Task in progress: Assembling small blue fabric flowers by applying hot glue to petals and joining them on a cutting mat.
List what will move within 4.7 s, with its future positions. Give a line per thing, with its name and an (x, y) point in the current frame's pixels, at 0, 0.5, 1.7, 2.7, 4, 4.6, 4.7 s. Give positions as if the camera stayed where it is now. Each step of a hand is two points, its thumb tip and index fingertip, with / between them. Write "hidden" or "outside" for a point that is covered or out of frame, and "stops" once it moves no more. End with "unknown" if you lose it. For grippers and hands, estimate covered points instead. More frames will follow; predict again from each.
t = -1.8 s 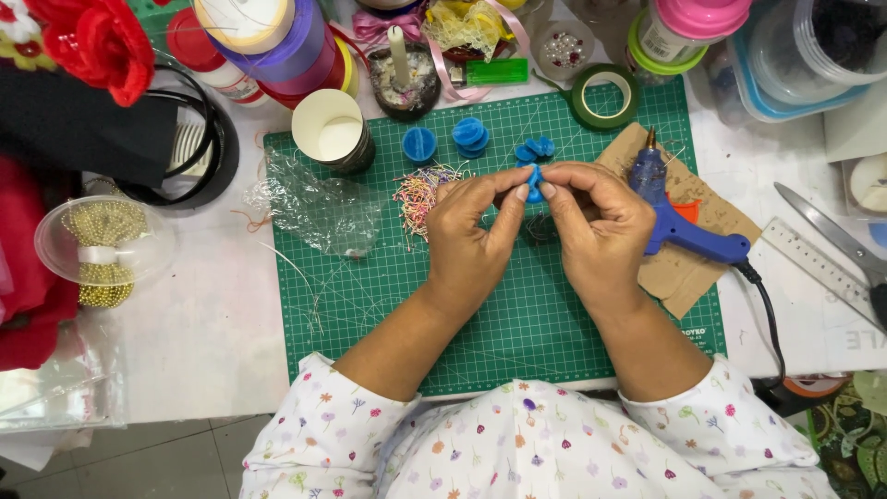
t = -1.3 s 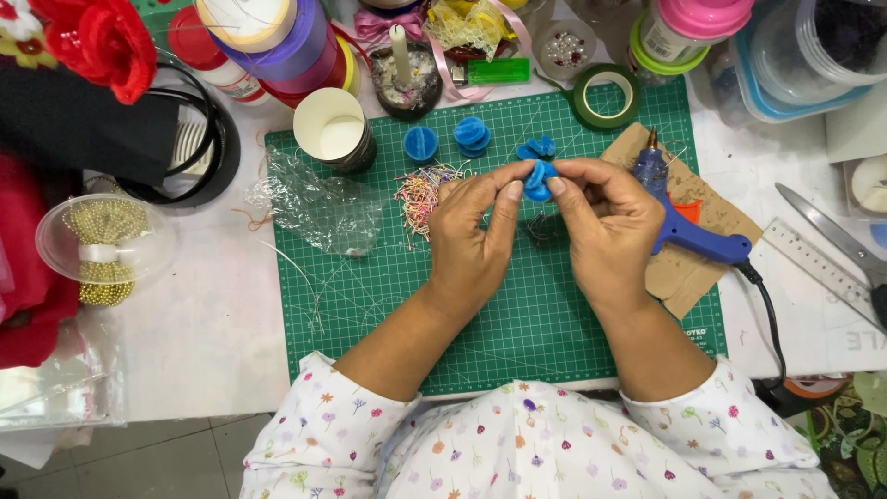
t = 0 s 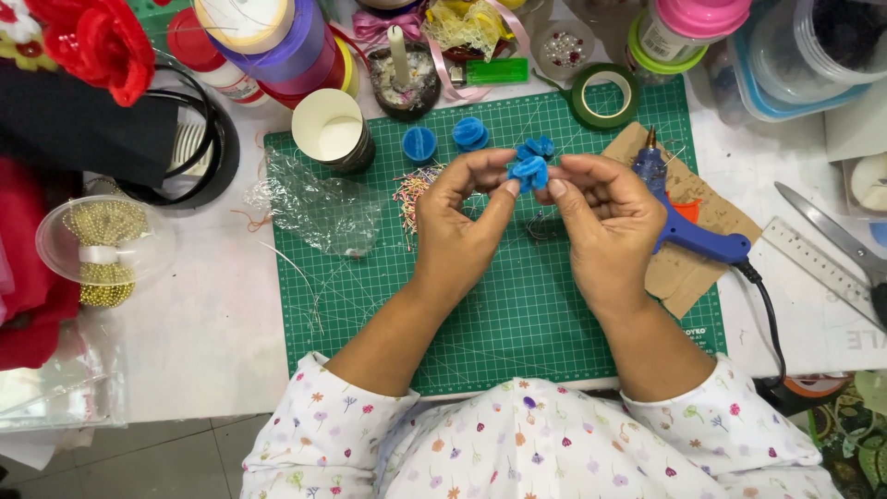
blue fabric flower: (529, 172) (531, 185) (529, 190) (512, 172) (543, 125) stops
left hand: (513, 184)/(513, 151) (517, 178)/(521, 162) (522, 183)/(520, 165) (498, 171)/(489, 141) (551, 164)/(539, 133) (524, 131)/(534, 106) (523, 129)/(537, 106)
right hand: (550, 182)/(560, 159) (536, 196)/(547, 165) (536, 198)/(545, 182) (577, 177)/(581, 172) (730, 162)/(730, 156) (701, 170)/(721, 178) (717, 156)/(713, 150)

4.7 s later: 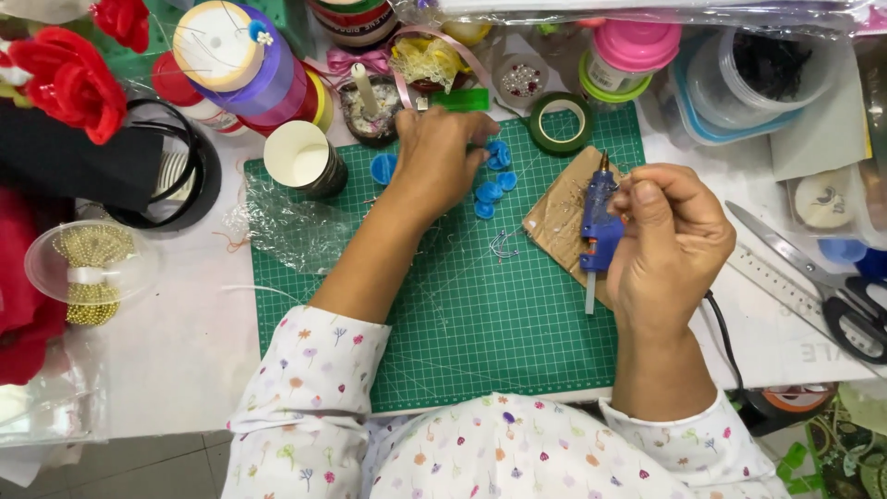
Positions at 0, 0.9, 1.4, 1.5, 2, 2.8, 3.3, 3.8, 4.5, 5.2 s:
blue fabric flower: (496, 154) (496, 150) (496, 171) (502, 169) (503, 180) (495, 190) stops
left hand: (483, 155)/(496, 133) (483, 150)/(484, 93) (467, 173)/(480, 103) (472, 170)/(486, 125) (484, 205)/(492, 145) (480, 209)/(485, 156) (483, 203)/(484, 150) stops
right hand: (642, 181)/(639, 176) (649, 89)/(665, 76) (557, 185)/(577, 158) (534, 184)/(562, 159) (529, 187)/(546, 178) (522, 217)/(533, 185) (527, 187)/(532, 184) stops

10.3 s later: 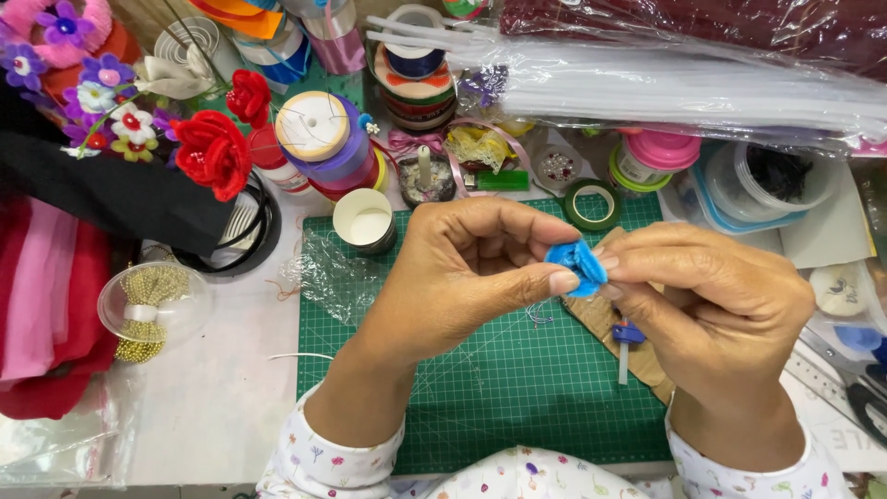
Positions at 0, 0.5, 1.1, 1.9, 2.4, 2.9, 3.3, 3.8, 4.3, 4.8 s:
blue fabric flower: (575, 268) (576, 269) (575, 267) (569, 240) (528, 223) (514, 207) stops
blue fabric petal: hidden hidden hidden hidden (542, 254) (545, 251) (558, 231) (577, 217) (588, 220) (540, 233)
left hand: (570, 280)/(571, 240) (572, 282)/(573, 242) (566, 282)/(568, 238) (565, 255)/(558, 217) (513, 217)/(530, 207) (538, 259)/(530, 247) (560, 237)/(556, 230) (570, 220)/(576, 211) (579, 233)/(577, 231) (522, 236)/(523, 242)
right hand: (604, 274)/(613, 268) (603, 274)/(615, 272) (606, 267)/(609, 262) (661, 230)/(681, 233) (830, 236)/(784, 240) (816, 234)/(794, 233) (772, 238)/(759, 231) (593, 230)/(589, 216) (593, 223)/(584, 223) (833, 284)/(793, 285)

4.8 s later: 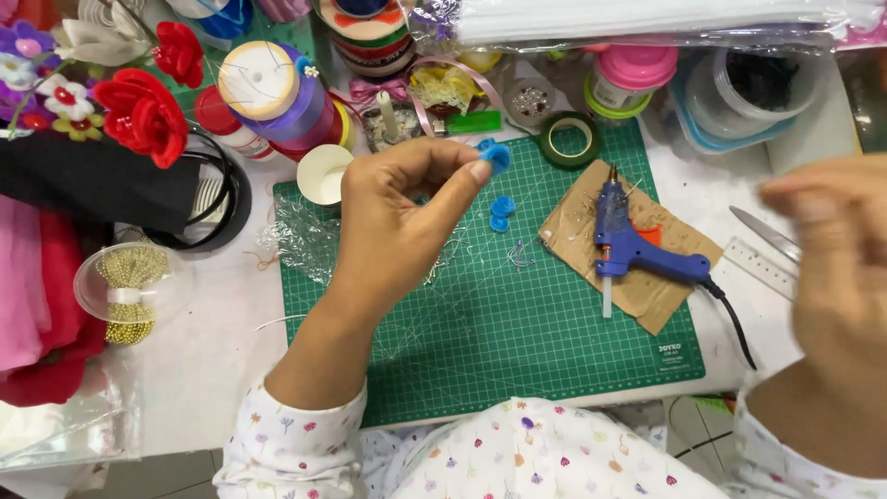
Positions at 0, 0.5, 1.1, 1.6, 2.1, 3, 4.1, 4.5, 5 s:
blue hot glue gun: (622, 241) (621, 241) (636, 256) (594, 258) (589, 254) (586, 252) (566, 253) (627, 226) (607, 230)
blue fabric petal: (496, 158) (477, 215) (481, 208) (477, 214) (481, 216) (483, 217) (479, 217) (465, 209) (460, 203)
left hand: (482, 166)/(485, 173) (469, 218)/(470, 224) (471, 216)/(474, 217) (469, 224)/(471, 222) (472, 226)/(476, 223) (474, 225)/(477, 228) (471, 225)/(472, 221) (457, 220)/(458, 217) (454, 212)/(454, 212)
right hand: (817, 185)/(776, 192) (663, 281)/(658, 223) (634, 283)/(633, 289) (590, 287)/(590, 279) (587, 284)/(589, 281) (587, 283)/(589, 290) (571, 284)/(574, 303) (664, 237)/(656, 210) (599, 230)/(586, 224)

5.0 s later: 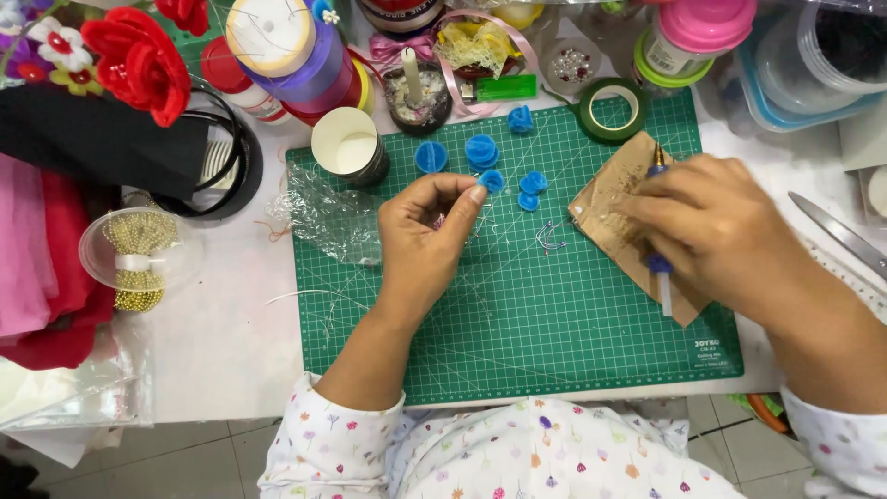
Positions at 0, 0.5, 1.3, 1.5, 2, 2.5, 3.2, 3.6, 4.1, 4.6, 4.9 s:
blue fabric petal: (489, 182) (483, 179) (511, 195) (512, 196) (511, 195) (518, 199) stops
blue fabric petal: (528, 201) (521, 199) (536, 199) (535, 208) (544, 197) (545, 193) (540, 194) (537, 194) stops
left hand: (481, 191)/(481, 191) (476, 187)/(478, 185) (503, 198)/(506, 193) (505, 199)/(507, 195) (504, 204)/(502, 205) (513, 207)/(511, 210) (515, 208)/(512, 211) (514, 206)/(512, 180) (517, 208)/(519, 189) stops
right hand: (640, 217)/(626, 210) (531, 198)/(533, 197) (545, 204)/(530, 170) (542, 219)/(526, 189) (554, 203)/(549, 183) (552, 199)/(560, 184) (547, 201)/(553, 185) (542, 200)/(547, 177) (540, 200)/(541, 186) stops

